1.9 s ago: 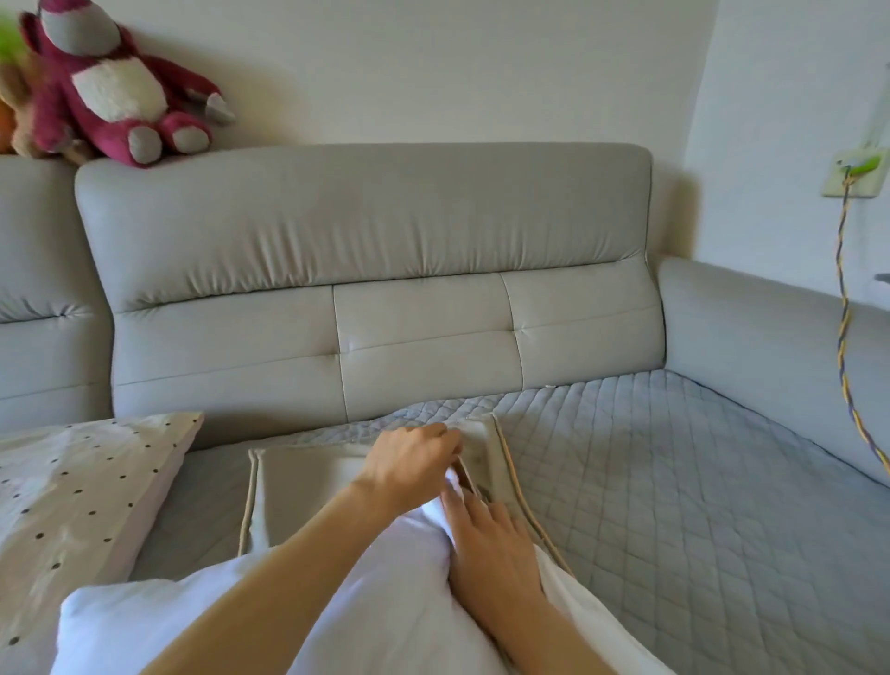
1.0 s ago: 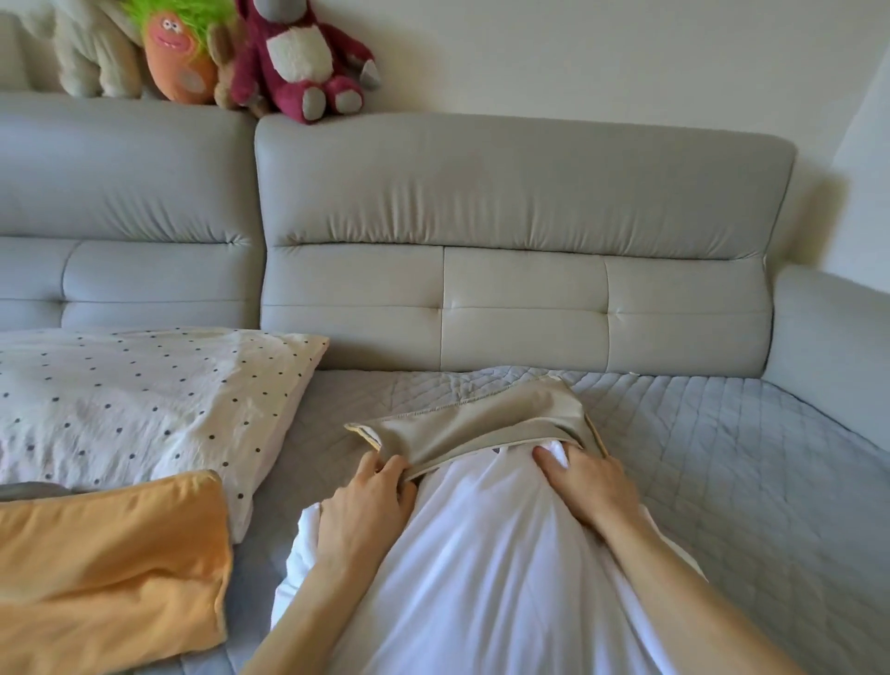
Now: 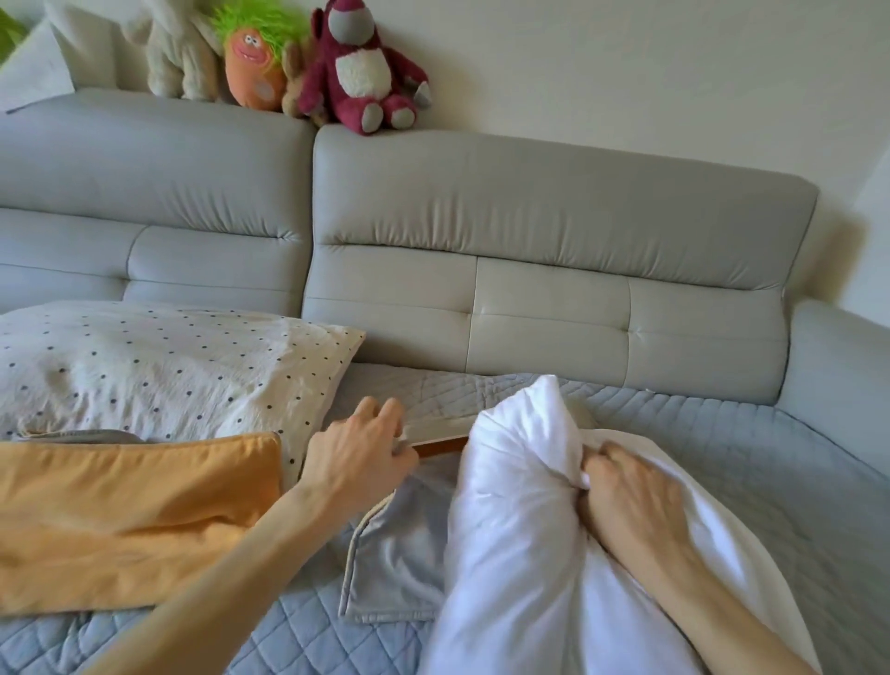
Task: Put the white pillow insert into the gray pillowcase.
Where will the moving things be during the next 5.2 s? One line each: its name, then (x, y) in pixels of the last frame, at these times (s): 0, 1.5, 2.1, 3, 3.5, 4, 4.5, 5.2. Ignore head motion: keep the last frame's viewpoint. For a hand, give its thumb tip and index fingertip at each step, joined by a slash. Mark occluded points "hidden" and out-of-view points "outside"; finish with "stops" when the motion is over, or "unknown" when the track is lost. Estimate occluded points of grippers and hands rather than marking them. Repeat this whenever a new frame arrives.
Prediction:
white pillow insert: (570, 550) (567, 532) (569, 528) (602, 546) (570, 566) (560, 574) (582, 589) (548, 579)
gray pillowcase with orange back: (417, 494) (473, 413) (464, 418) (616, 453) (624, 458) (530, 424) (506, 426) (492, 403)
left hand: (413, 434)/(401, 424) (406, 430)/(400, 438) (396, 451)/(381, 462) (574, 411)/(583, 418) (613, 448)/(597, 445) (477, 449)/(483, 433) (497, 465)/(511, 431) (418, 454)/(407, 458)
right hand: (591, 477)/(581, 463) (443, 504)/(431, 453) (427, 504)/(422, 456) (586, 491)/(581, 466) (521, 451)/(534, 449) (546, 460)/(537, 454) (489, 500)/(502, 450) (598, 473)/(567, 436)

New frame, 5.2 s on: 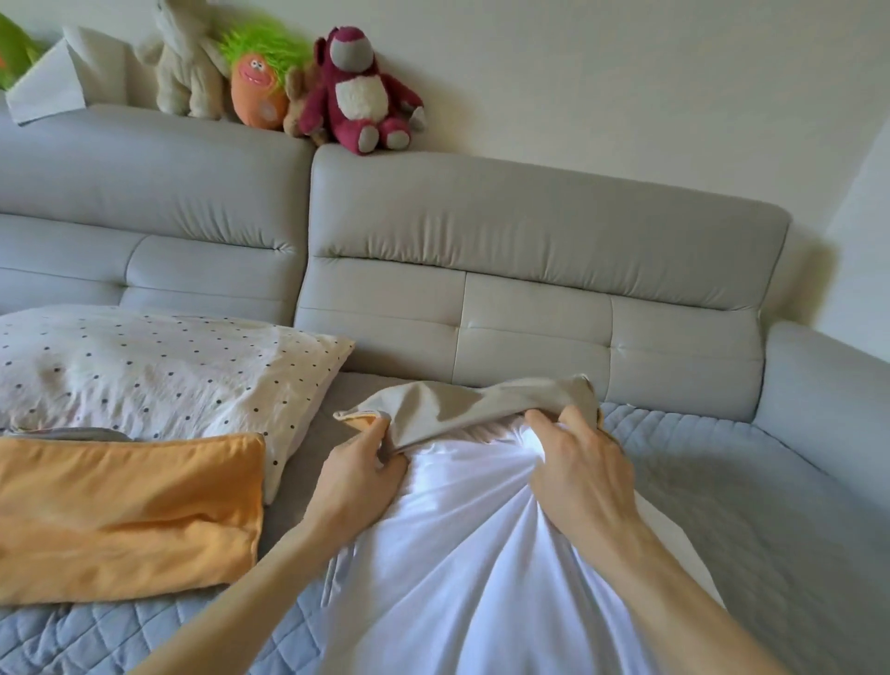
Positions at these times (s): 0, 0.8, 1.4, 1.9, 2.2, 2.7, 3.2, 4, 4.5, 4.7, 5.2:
white pillow insert: (508, 571) (589, 623) (589, 578) (609, 581) (606, 591) (595, 618) (614, 578) (544, 549) (494, 544) (498, 538) (532, 577)
gray pillowcase with orange back: (466, 408) (512, 447) (457, 443) (481, 446) (502, 447) (539, 435) (620, 439) (573, 414) (549, 391) (538, 389) (536, 427)
left hand: (394, 455)/(383, 458) (453, 488)/(436, 492) (483, 457)/(480, 479) (460, 502)/(447, 507) (440, 515)/(446, 490) (474, 463)/(450, 460) (588, 435)/(596, 434) (491, 387)/(473, 383) (528, 413)/(514, 411) (494, 410)/(493, 407) (507, 454)/(498, 445)
right hand: (562, 475)/(535, 440) (493, 504)/(527, 508) (561, 446)/(556, 424) (483, 498)/(483, 477) (453, 527)/(464, 501) (667, 503)/(685, 514) (648, 524)/(643, 482) (489, 458)/(515, 384) (480, 416)/(476, 406) (508, 427)/(506, 417) (572, 475)/(569, 494)

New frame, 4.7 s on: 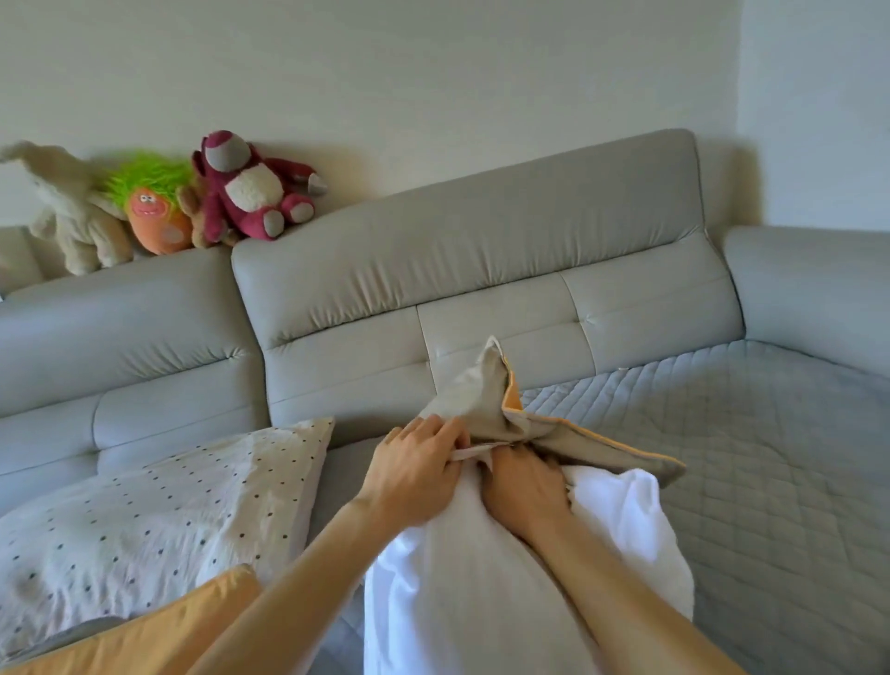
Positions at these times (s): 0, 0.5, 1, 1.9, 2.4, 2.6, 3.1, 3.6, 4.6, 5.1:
white pillow insert: (515, 578) (557, 610) (600, 664) (576, 625) (626, 636) (653, 590) (758, 559) (833, 494) (748, 477) (705, 502)
gray pillowcase with orange back: (494, 411) (508, 448) (475, 486) (510, 456) (498, 450) (463, 458) (489, 413) (523, 385) (506, 440) (462, 495)
left hand: (458, 450)/(457, 447) (488, 490)/(480, 480) (534, 549)/(532, 531) (476, 576)/(456, 543) (483, 496)/(465, 501) (464, 480)/(443, 486) (559, 422)/(525, 404) (612, 368)/(593, 372) (516, 427)/(508, 423) (480, 558)/(472, 535)
right hand: (484, 458)/(482, 446) (560, 484)/(566, 503) (509, 413)/(570, 360) (579, 400)/(621, 372) (578, 659)/(536, 590) (621, 519)/(599, 502) (730, 420)/(715, 393) (722, 451)/(697, 333) (601, 503)/(589, 476) unknown

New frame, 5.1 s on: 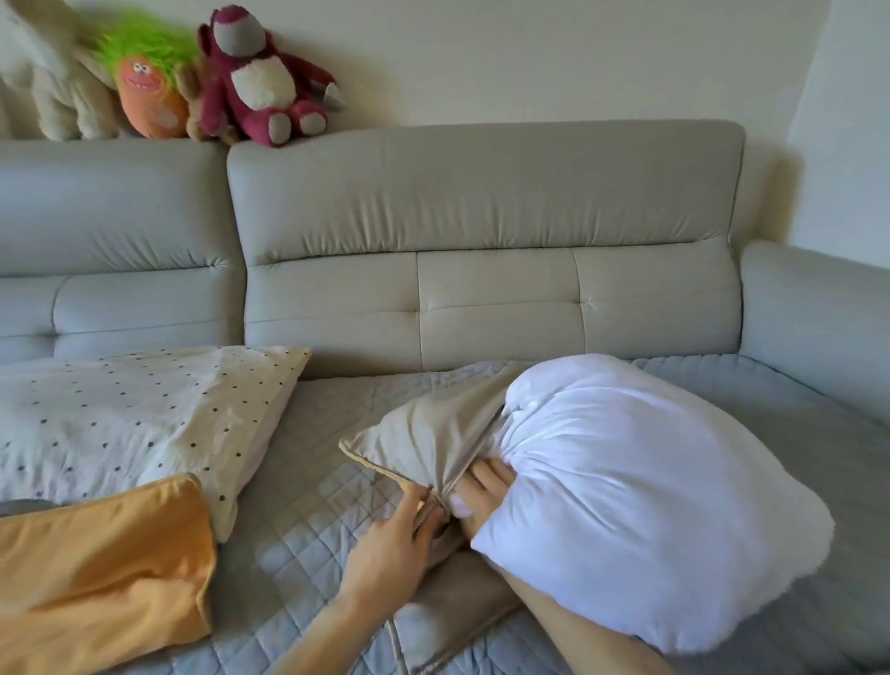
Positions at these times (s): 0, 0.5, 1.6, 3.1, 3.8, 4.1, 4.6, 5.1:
white pillow insert: (678, 497) (630, 514) (585, 615) (413, 562) (505, 572) (536, 601) (516, 616) (539, 635)
gray pillowcase with orange back: (431, 445) (421, 462) (507, 378) (443, 352) (500, 400) (501, 410) (511, 414) (503, 428)
left hand: (436, 509)/(432, 486) (430, 519)/(423, 511) (523, 421)/(524, 413) (446, 374)/(435, 393) (447, 449)/(444, 422) (469, 447)/(470, 416) (471, 448)/(492, 443) (411, 480)/(416, 431)

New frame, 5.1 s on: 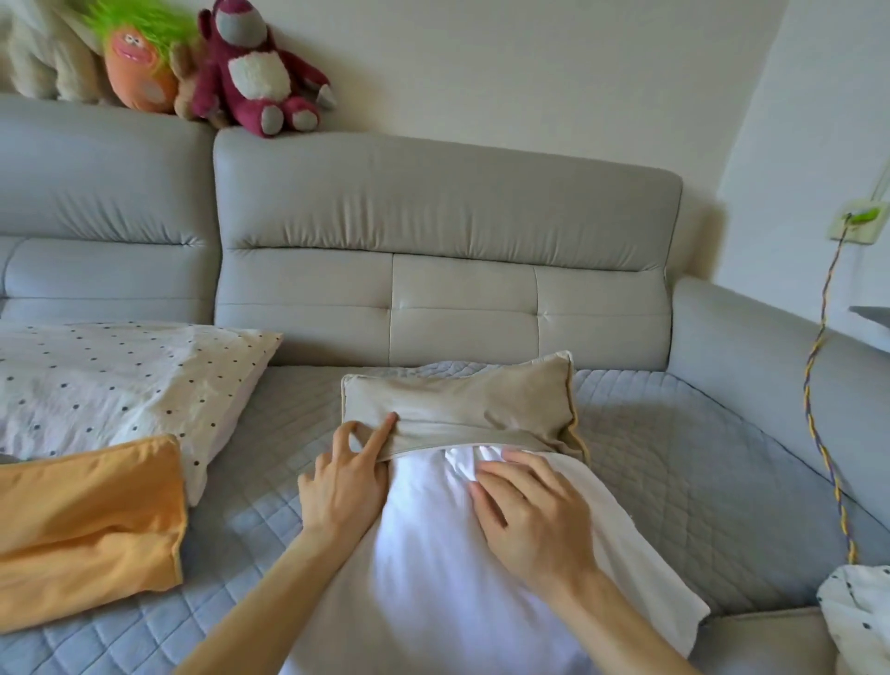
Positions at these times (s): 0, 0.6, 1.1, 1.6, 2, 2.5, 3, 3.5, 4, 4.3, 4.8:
white pillow insert: (487, 571) (515, 547) (488, 571) (473, 571) (471, 578) (435, 564) (458, 560) (468, 567) (468, 561) (504, 567) (495, 558)
gray pillowcase with orange back: (466, 411) (439, 407) (430, 414) (434, 414) (453, 416) (460, 402) (469, 431) (457, 452) (456, 441) (467, 428) (526, 403)
left hand: (383, 452)/(390, 410) (381, 453)/(381, 423) (363, 498)/(375, 461) (389, 429)/(342, 444) (400, 439)/(389, 437) (402, 417)/(377, 438) (498, 393)/(491, 367) (521, 448)/(512, 408) (514, 436)/(508, 404) (561, 432)/(555, 423) (515, 425)/(517, 434)
right hand: (484, 475)/(483, 473) (450, 499)/(451, 453) (426, 525)/(429, 497) (498, 413)/(530, 413) (524, 436)/(538, 423) (524, 416)/(551, 427) (542, 405)/(530, 436) (535, 406)/(539, 414) (550, 398)/(555, 417) (584, 496)/(611, 538) (572, 511)/(556, 492)

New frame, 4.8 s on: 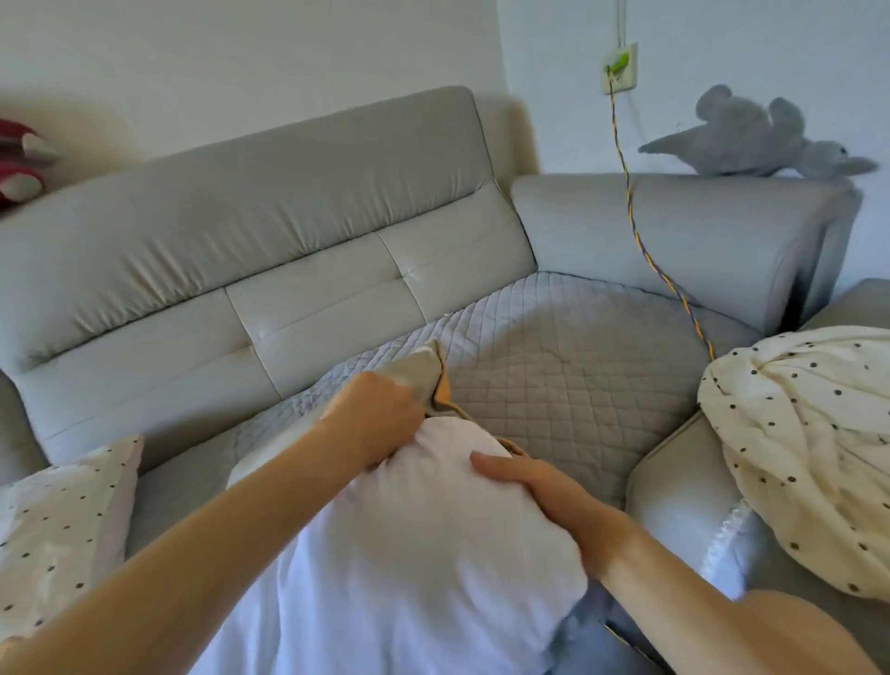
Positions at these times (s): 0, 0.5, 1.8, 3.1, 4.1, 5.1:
white pillow insert: (403, 557) (317, 572) (333, 606) (345, 568) (376, 516) (346, 601)
gray pillowcase with orange back: (389, 383) (357, 410) (312, 442) (332, 431) (329, 410) (324, 418)
left hand: (389, 409)/(393, 416) (396, 424)/(378, 442) (379, 489)/(366, 489) (180, 397)/(197, 447) (233, 428)/(201, 445) (315, 441)/(322, 447)
right hand: (453, 470)/(441, 456) (369, 465)/(365, 453) (364, 379)/(379, 388) (392, 335)/(399, 340) (397, 354)/(444, 345) (316, 590)/(320, 467)

